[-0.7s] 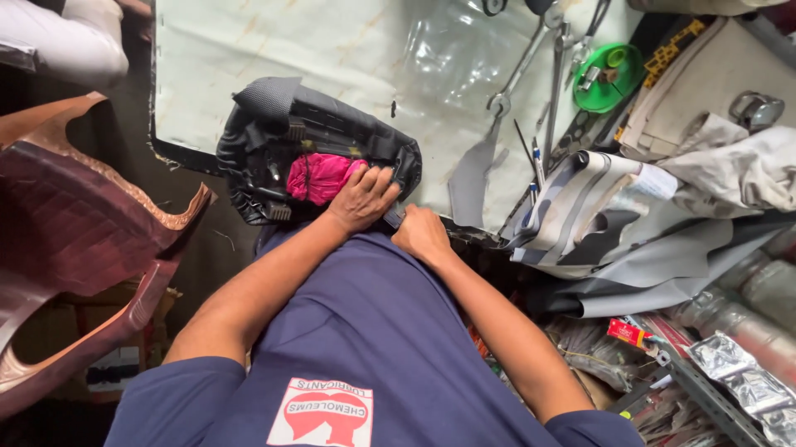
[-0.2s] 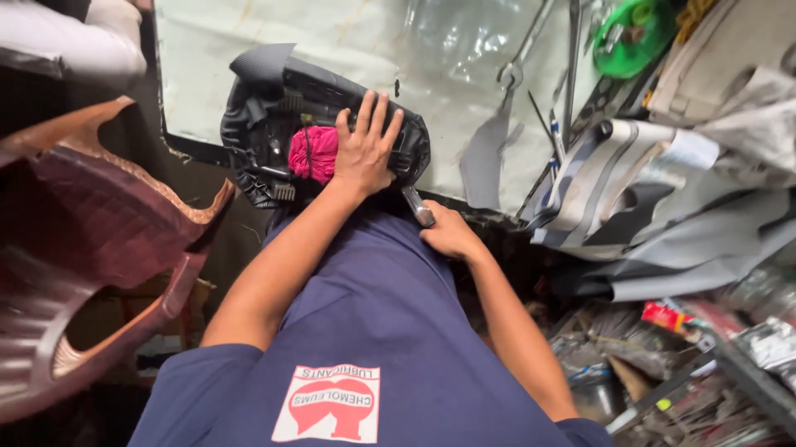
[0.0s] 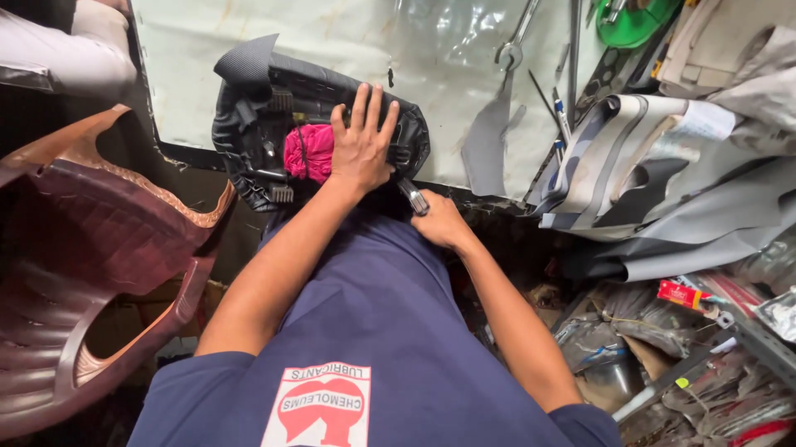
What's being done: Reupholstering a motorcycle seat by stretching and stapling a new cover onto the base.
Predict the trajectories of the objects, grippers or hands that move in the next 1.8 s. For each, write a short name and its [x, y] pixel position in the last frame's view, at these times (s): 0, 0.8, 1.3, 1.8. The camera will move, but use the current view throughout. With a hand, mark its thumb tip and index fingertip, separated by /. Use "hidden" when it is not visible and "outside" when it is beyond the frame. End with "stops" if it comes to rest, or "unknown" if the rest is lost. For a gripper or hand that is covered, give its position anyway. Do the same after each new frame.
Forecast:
metal staple gun: [413, 196] [405, 219] [391, 208] [400, 218]
right hand: [417, 223]/[417, 212] [400, 240]/[403, 231] [390, 221]/[391, 219] [395, 238]/[401, 228]

